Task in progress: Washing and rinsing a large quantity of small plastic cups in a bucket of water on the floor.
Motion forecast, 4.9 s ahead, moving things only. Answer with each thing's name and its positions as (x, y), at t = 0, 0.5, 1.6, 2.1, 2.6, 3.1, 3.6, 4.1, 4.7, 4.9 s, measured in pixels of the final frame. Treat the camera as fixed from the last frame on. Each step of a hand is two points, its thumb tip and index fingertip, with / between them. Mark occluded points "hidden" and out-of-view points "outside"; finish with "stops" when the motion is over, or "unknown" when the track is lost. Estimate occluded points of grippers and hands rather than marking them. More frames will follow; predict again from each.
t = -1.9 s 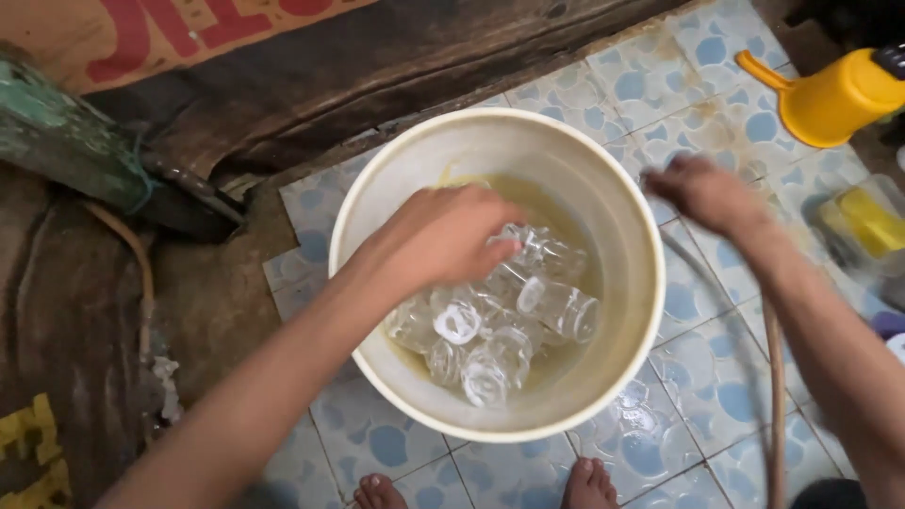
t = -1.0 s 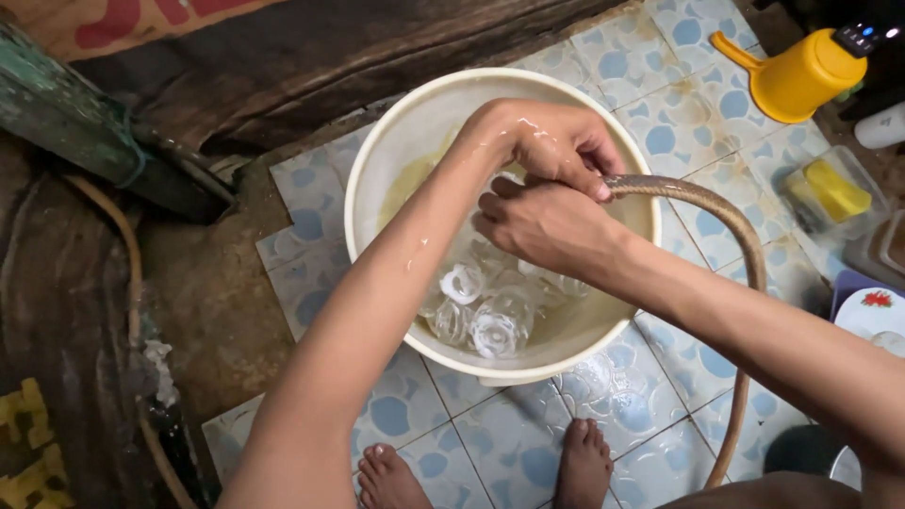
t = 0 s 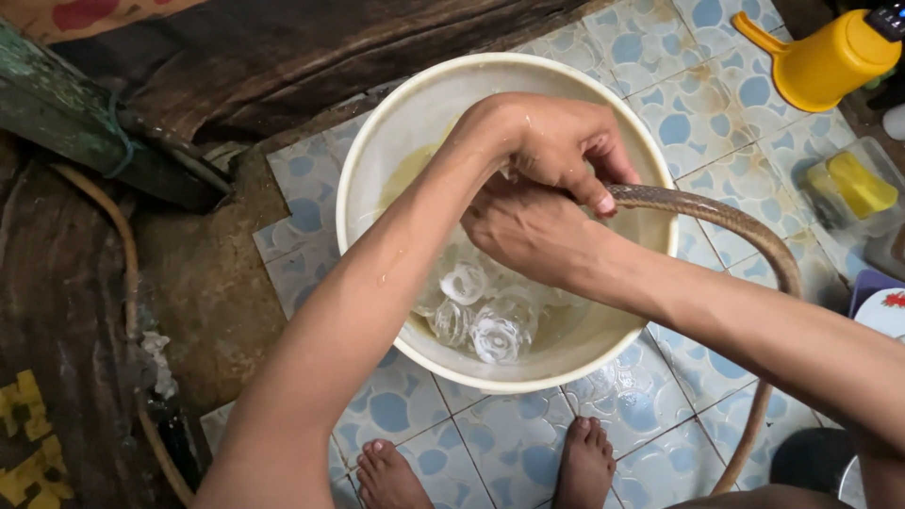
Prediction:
brown braided water hose: (781, 254) (761, 242) (771, 248) (741, 231) (744, 223) (742, 224) (731, 216) stops
small clear plastic cup: hidden hidden (445, 270) (454, 183) (445, 206) (453, 198) (448, 193) stops
left hand: (592, 212)/(632, 202) (592, 206)/(628, 207) (427, 298)/(425, 243) (466, 219)/(454, 173) (463, 186)/(444, 178) (438, 243)/(443, 181) (425, 250)/(457, 176) (416, 238)/(461, 168) (418, 231)/(458, 176) (418, 248)/(452, 173)
right hand: (481, 222)/(462, 196) (523, 231)/(501, 192) (506, 195)/(547, 197) (524, 159)/(561, 180) (525, 156)/(565, 178) (526, 162)/(564, 184) (528, 162)/(565, 182) (527, 166)/(567, 186) stops

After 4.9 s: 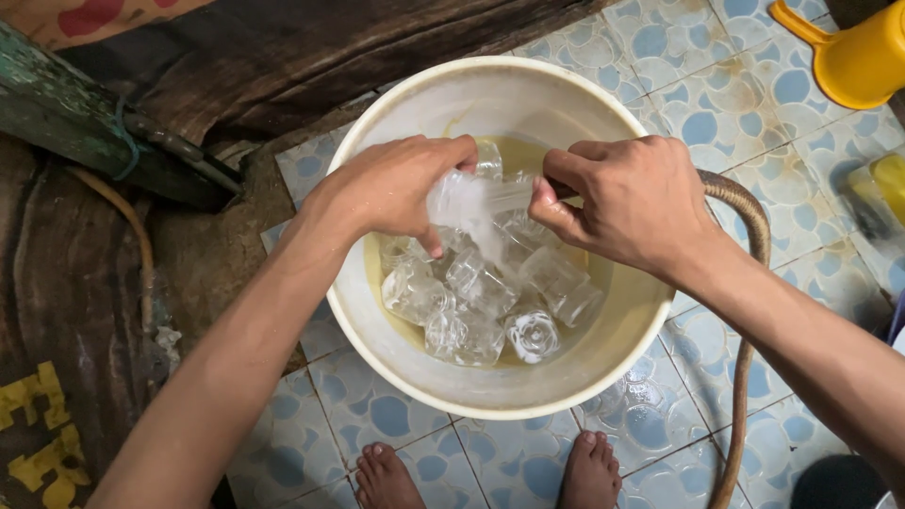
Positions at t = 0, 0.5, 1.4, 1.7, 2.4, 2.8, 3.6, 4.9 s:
left hand: (424, 257)/(460, 179) (444, 253)/(467, 173) (474, 229)/(454, 189) (456, 242)/(463, 188) (419, 234)/(466, 175) (421, 234)/(464, 173) (446, 261)/(469, 180) (437, 266)/(474, 183)
right hand: (537, 175)/(582, 200) (534, 175)/(579, 199) (535, 181)/(559, 191) (532, 182)/(560, 192) (529, 179)/(563, 196) (530, 182)/(564, 196) (534, 185)/(565, 199) (538, 180)/(571, 196)

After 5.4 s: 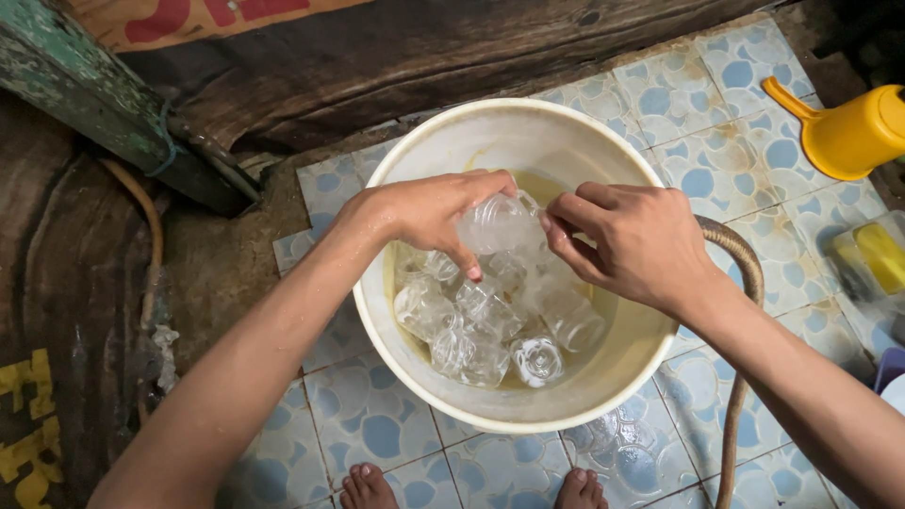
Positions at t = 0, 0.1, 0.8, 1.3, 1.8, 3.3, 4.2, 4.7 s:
small clear plastic cup: (495, 226) (492, 225) (486, 231) (487, 234) (493, 235) (490, 201) (486, 212) (483, 225)
left hand: (464, 287)/(505, 205) (461, 285)/(499, 203) (451, 283)/(486, 205) (444, 279)/(488, 210) (463, 283)/(497, 213) (492, 246)/(509, 190) (455, 251)/(477, 187) (455, 266)/(484, 207)
right hand: (554, 219)/(575, 230) (555, 220)/(576, 230) (562, 211)/(585, 227) (564, 208)/(584, 225) (559, 212)/(577, 223) (546, 210)/(546, 212) (545, 212)/(551, 212) (554, 202)/(563, 194)

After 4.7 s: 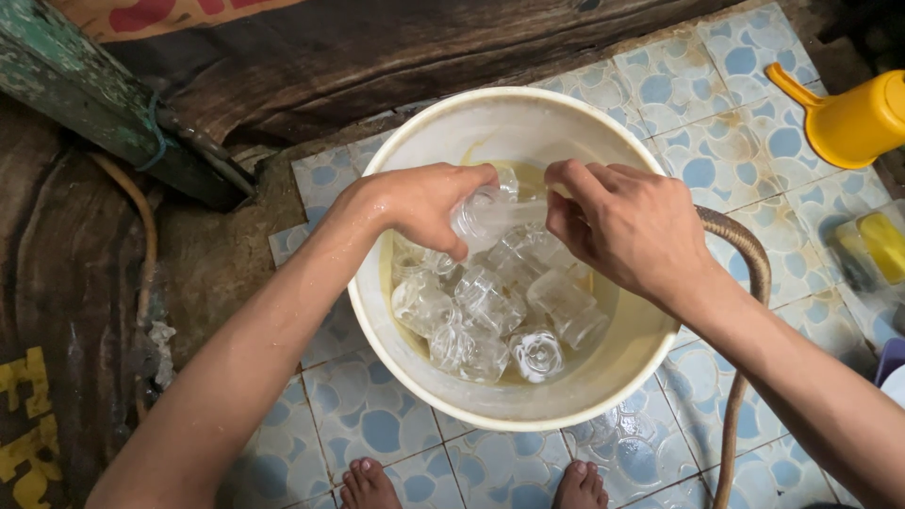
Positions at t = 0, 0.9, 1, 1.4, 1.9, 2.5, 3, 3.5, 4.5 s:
brown braided water hose: (758, 266) (760, 270) (760, 270) (754, 267) (775, 267) (774, 276) (777, 279) (772, 278) (780, 300)
small clear plastic cup: (482, 218) (485, 221) (487, 222) (487, 226) (479, 221) (476, 200) (493, 184) (489, 191) (527, 181)
left hand: (454, 259)/(483, 199) (474, 263)/(480, 194) (470, 264)/(489, 196) (464, 271)/(501, 196) (455, 259)/(483, 199) (460, 237)/(484, 183) (492, 206)/(514, 154) (479, 231)/(502, 172) (398, 251)/(462, 232)
right hand: (554, 193)/(564, 186) (572, 188)/(567, 169) (571, 190)/(567, 169) (567, 191)/(567, 173) (553, 202)/(567, 194) (551, 201)/(566, 190) (555, 195)/(563, 185) (556, 191)/(566, 181) (552, 225)/(554, 199)

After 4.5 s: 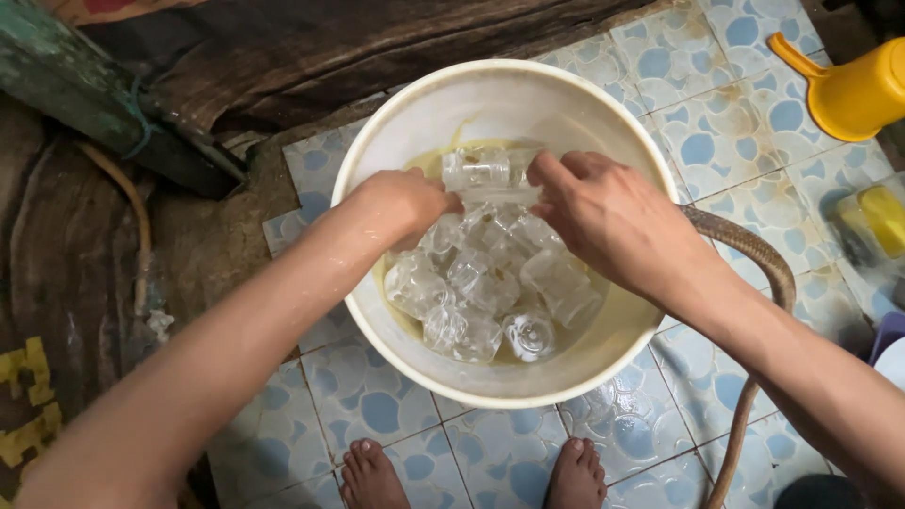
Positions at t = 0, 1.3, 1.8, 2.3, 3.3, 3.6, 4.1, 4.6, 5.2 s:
brown braided water hose: (779, 274) (763, 250) (761, 245) (762, 244) (764, 242) stops
small clear plastic cup: (441, 232) (484, 210) (471, 200) (465, 194) (465, 197) (465, 200) (463, 199) (464, 204) (466, 195)
left hand: (390, 236)/(455, 215) (457, 250)/(500, 181) (441, 261)/(471, 179) (443, 248)/(483, 168) (441, 246)/(462, 180) (432, 237)/(463, 176) (436, 260)/(458, 174) (431, 256)/(455, 173) (449, 235)/(455, 161)
right hand: (545, 204)/(547, 177) (554, 198)/(556, 182) (549, 176)/(572, 184) (550, 177)/(575, 184) (545, 190)/(569, 191) stops

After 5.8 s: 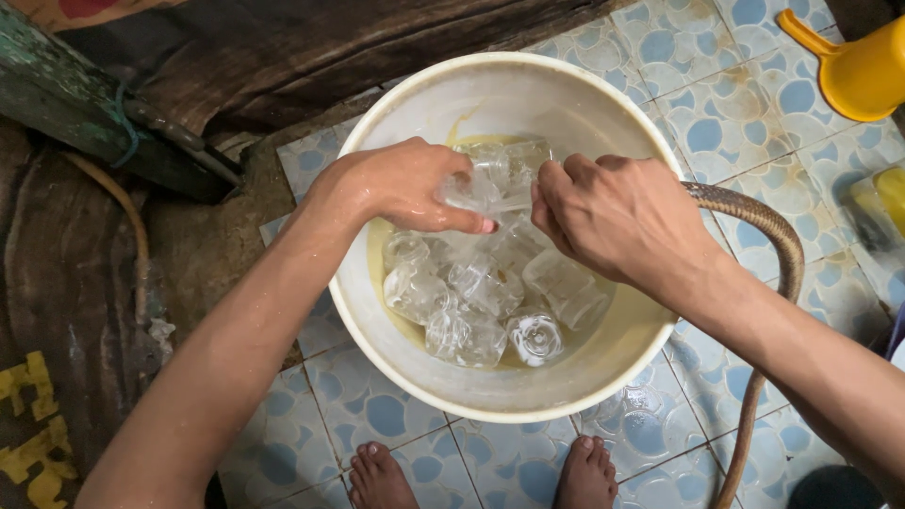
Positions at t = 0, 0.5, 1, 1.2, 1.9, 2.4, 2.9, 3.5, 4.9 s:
left hand: (481, 231)/(452, 192) (442, 250)/(444, 184) (438, 248)/(440, 200) (453, 260)/(449, 188) (479, 219)/(468, 198) (457, 245)/(462, 190) (427, 260)/(471, 178) (403, 232)/(468, 173) (402, 244)/(460, 178)

